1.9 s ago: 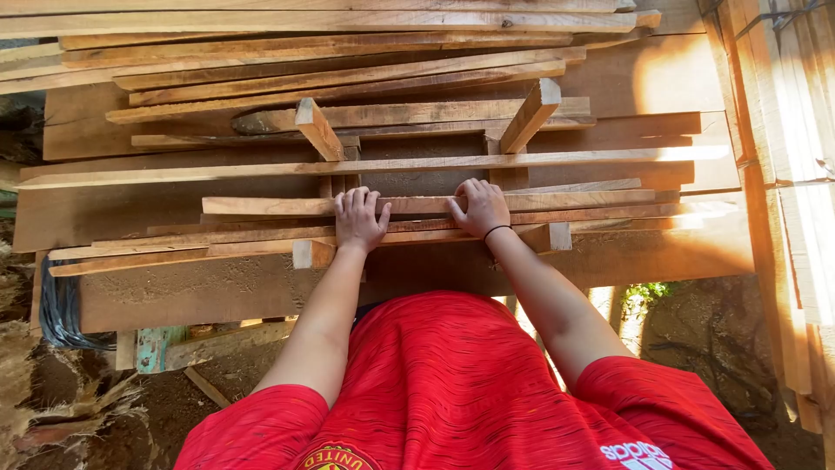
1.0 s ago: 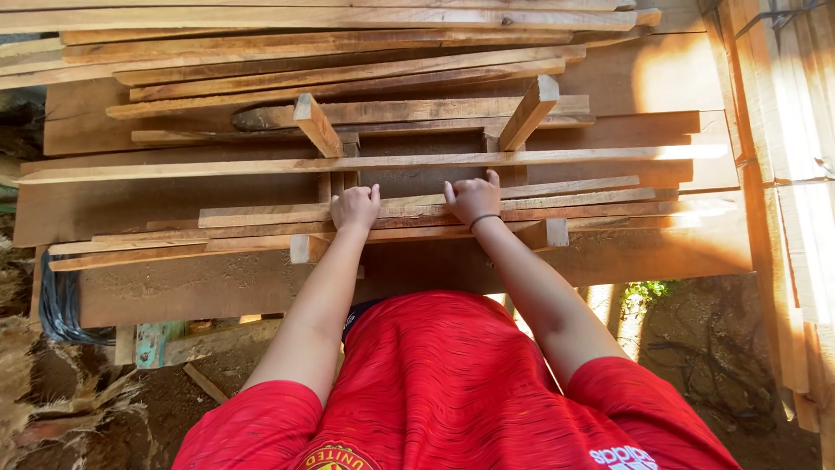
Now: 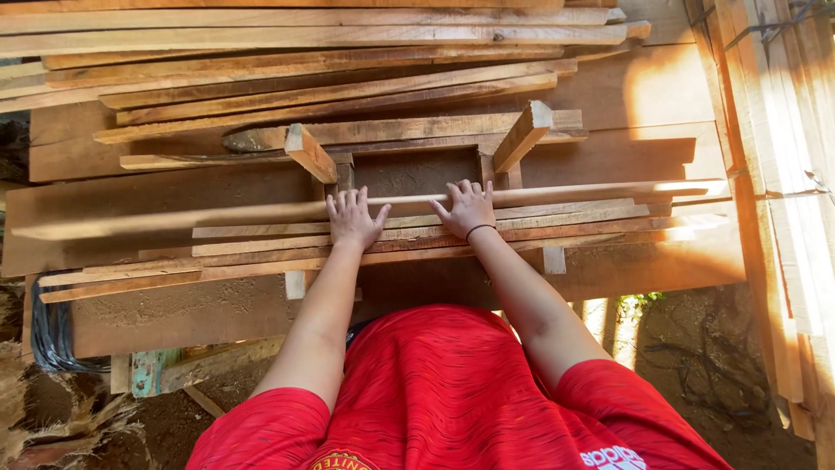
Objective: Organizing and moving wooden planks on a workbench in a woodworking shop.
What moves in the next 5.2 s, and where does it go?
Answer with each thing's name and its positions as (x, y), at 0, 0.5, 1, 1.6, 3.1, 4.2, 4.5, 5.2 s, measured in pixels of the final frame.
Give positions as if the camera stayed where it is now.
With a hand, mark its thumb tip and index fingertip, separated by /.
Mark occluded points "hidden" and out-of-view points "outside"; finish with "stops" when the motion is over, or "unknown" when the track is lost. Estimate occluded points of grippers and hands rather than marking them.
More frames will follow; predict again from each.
long pale wooden plank: (376, 206) (379, 211) (393, 219) (400, 220) (394, 221) (389, 216) stops
left hand: (389, 207)/(363, 189) (384, 209)/(372, 204) (382, 211)/(374, 210) (384, 213)/(374, 219) (373, 215)/(372, 212) (376, 214)/(370, 208) (386, 215)/(374, 211) (385, 220)/(376, 211)
right hand: (431, 205)/(449, 187) (431, 208)/(445, 196) (432, 215)/(443, 208) (431, 223)/(444, 211) (430, 221)/(442, 207) (434, 218)/(444, 204) (434, 217)/(442, 205) (429, 226)/(442, 209)

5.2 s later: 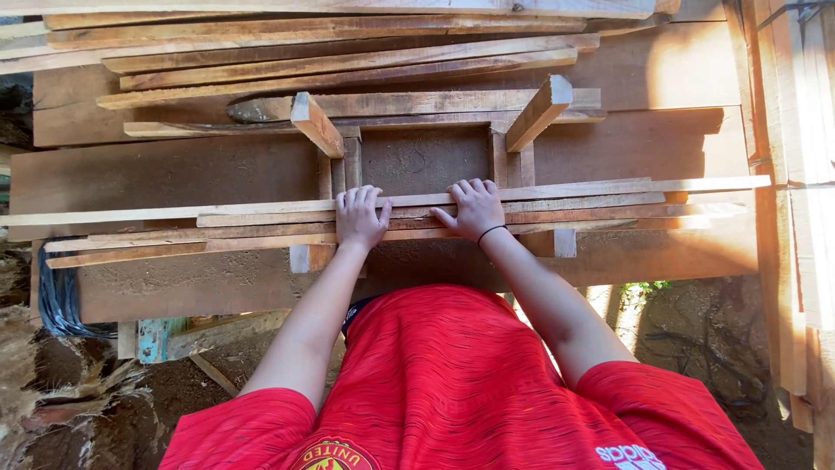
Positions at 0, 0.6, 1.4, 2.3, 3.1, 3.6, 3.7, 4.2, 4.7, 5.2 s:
long pale wooden plank: (389, 201) (394, 193) (396, 191) (416, 193) (400, 197) (397, 201) (399, 202) (400, 196) (396, 199) (385, 198)
medium-length tan wooden plank: (428, 211) (429, 202) (430, 199) (448, 202) (438, 207) (434, 211) (435, 213) (438, 206) (436, 209) (421, 208)
dark reddish wooden strip: (414, 223) (414, 216) (414, 213) (430, 216) (420, 219) (417, 224) (418, 225) (420, 219) (416, 222) (403, 222)
long thin tapered wooden strip: (394, 230) (397, 224) (397, 223) (413, 223) (403, 225) (400, 229) (401, 231) (403, 224) (396, 228) (382, 227)
long orange wooden strip: (381, 236) (384, 230) (386, 230) (399, 231) (391, 233) (387, 237) (389, 239) (390, 231) (384, 235) (369, 235)
left hand: (390, 202)/(380, 192) (390, 198)/(382, 193) (392, 197)/(383, 195) (396, 199)/(388, 195) (396, 202)/(388, 200) (396, 204)/(387, 202) (396, 205)/(388, 204) (398, 198)/(391, 190) (373, 258)/(394, 248) (371, 249)/(387, 234)
right hand: (434, 210)/(449, 192) (435, 205)/(449, 183) (439, 198)/(451, 182) (447, 202)/(460, 184) (445, 205)/(457, 187) (446, 208)/(458, 191) (447, 209)/(459, 193) (448, 206)/(460, 188) (447, 207)/(457, 191) (434, 230)/(446, 188)

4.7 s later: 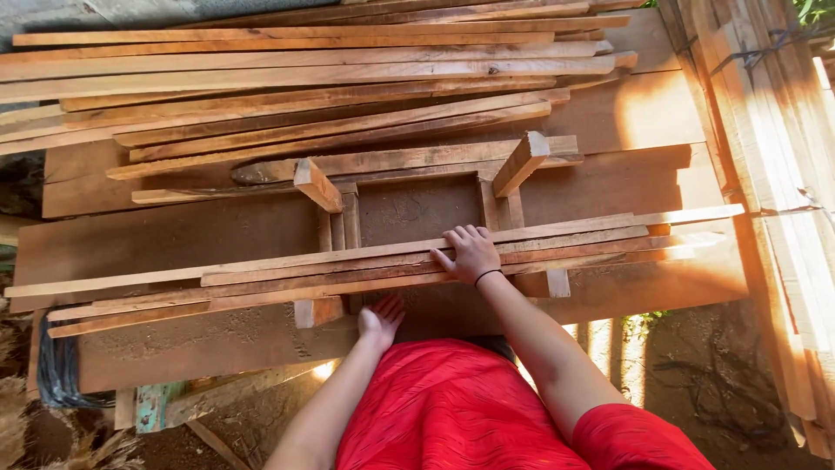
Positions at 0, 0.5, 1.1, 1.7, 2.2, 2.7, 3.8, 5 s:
long pale wooden plank: (386, 249) (367, 243) (365, 234) (369, 200) (403, 204) (393, 224) stops
medium-length tan wooden plank: (425, 257) (409, 256) (411, 248) (419, 211) (440, 211) (435, 224) stops
dark reddish wooden strip: (407, 270) (393, 270) (394, 264) (391, 226) (413, 224) (408, 233) stops
long thin tapered wooden strip: (389, 277) (371, 275) (369, 268) (382, 233) (408, 233) (400, 245) stops
long orange wooden strip: (377, 285) (363, 286) (361, 282) (370, 242) (391, 238) (396, 245) (387, 244) (387, 244)
left hand: (368, 305)/(388, 293) (365, 295)/(381, 278) (373, 278)/(387, 267) (403, 269)/(410, 269) (396, 266)/(381, 231) (385, 252)/(382, 240) (408, 291)/(386, 282) (410, 291)/(395, 277)
right hand: (436, 253)/(445, 237) (425, 277)/(434, 236) (443, 285)/(431, 233) (438, 245)/(432, 187) (450, 263)/(456, 219) (462, 242)/(459, 237) (451, 287)/(455, 272) (454, 292)/(466, 265)

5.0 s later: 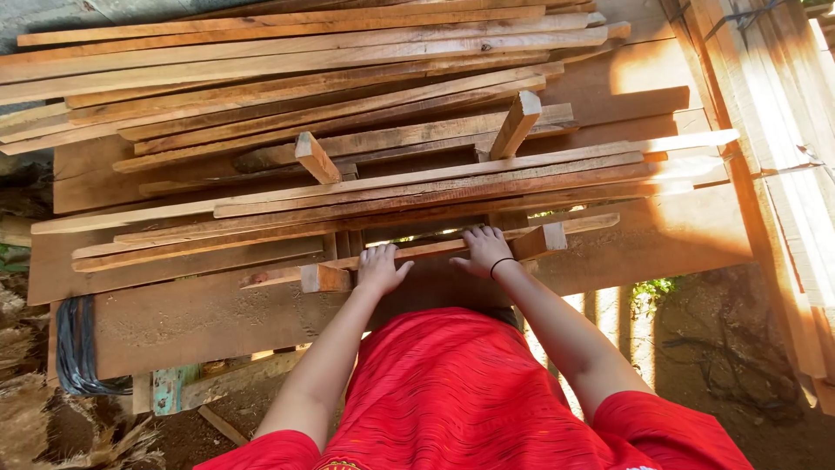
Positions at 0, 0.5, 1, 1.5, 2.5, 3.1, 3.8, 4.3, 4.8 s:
dark reddish wooden strip: (407, 202) (407, 202) (407, 202) (407, 202) (407, 202) (401, 226) (414, 223) (414, 224) (410, 216)
long orange wooden strip: (385, 219) (385, 219) (384, 231) (384, 248) (381, 251) (381, 251) (381, 251) (388, 247) (390, 255)
left hand: (409, 263)/(395, 251) (406, 240)/(386, 219) (396, 236)/(379, 221) (393, 243)/(378, 241) (391, 231)/(381, 207) (389, 237)/(381, 226) (389, 235)/(378, 230) (399, 247)/(380, 226) (406, 280)/(391, 249)
right hand: (452, 262)/(464, 236) (443, 235)/(458, 206) (444, 234)/(460, 213) (451, 238)/(463, 227) (444, 227)/(454, 197) (448, 228)/(452, 211) (446, 225)/(455, 215) (448, 226)/(456, 214) (444, 259)/(449, 240)

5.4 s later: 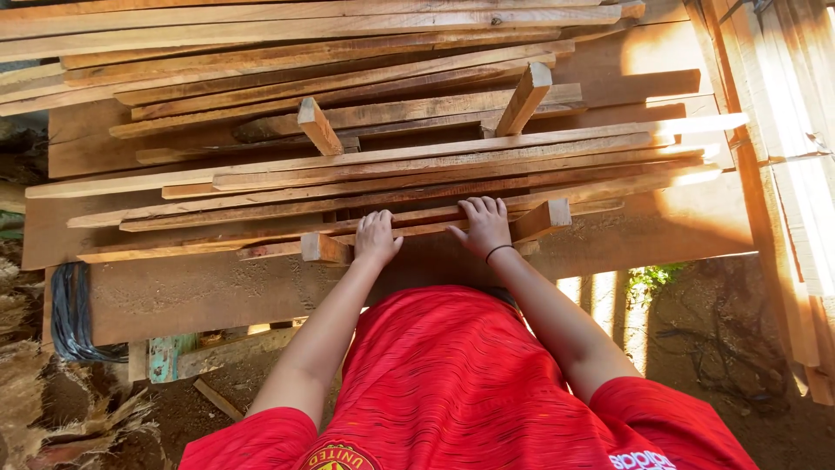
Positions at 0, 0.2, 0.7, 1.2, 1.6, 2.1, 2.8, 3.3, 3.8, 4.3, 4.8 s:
dark reddish wooden strip: (417, 195) (417, 195) (417, 195) (412, 203) (411, 207) (411, 205) (411, 202) (409, 207) stops
left hand: (401, 239)/(390, 221) (401, 239)/(388, 210) (401, 222)/(392, 213) (397, 225)/(380, 206) (390, 219)/(379, 209) (397, 222)/(384, 209) (390, 214)/(379, 203) (393, 215)/(382, 210) (394, 217)/(384, 205) (404, 215)/(384, 190) (399, 200)/(380, 191)
right hand: (449, 228)/(460, 200) (455, 232)/(461, 201) (451, 219)/(462, 199) (454, 217)/(469, 194) (451, 216)/(469, 196) (453, 218)/(464, 195) (447, 200)/(466, 188) (443, 211)/(458, 198) (448, 216)/(461, 192) (439, 215)/(454, 182) (445, 197)/(462, 180)

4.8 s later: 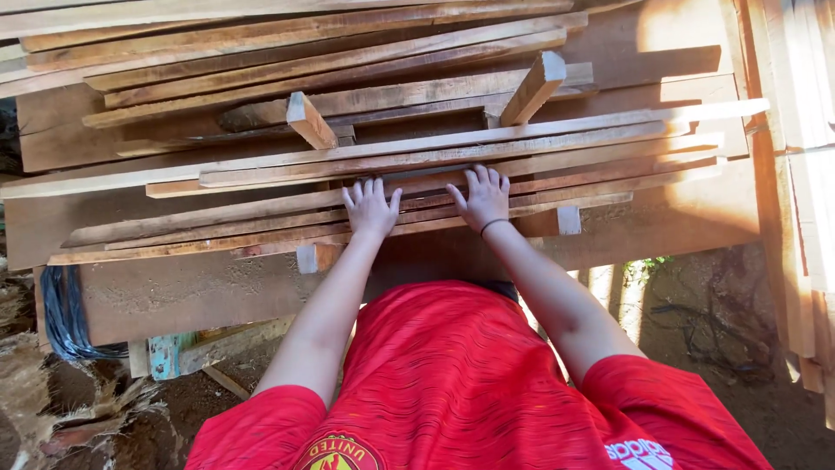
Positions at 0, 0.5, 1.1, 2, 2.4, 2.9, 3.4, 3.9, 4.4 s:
long pale wooden plank: (389, 148) (389, 148) (389, 148) (389, 148) (380, 167) (388, 189) (390, 205) (394, 222) (394, 223)
left hand: (399, 191)/(380, 181) (397, 194)/(383, 183) (407, 185)/(380, 156) (409, 178)/(393, 153) (407, 173)/(389, 156) (417, 193)/(397, 176) (411, 208)/(395, 193) (403, 231)/(398, 209) (395, 225)/(400, 217)
right hand: (447, 189)/(464, 170) (449, 193)/(467, 177) (438, 179)/(462, 144) (440, 172)/(454, 145) (440, 164)/(452, 140) (435, 190)/(448, 166) (443, 201)/(455, 185) (452, 223)/(461, 199) (455, 225)/(456, 211)

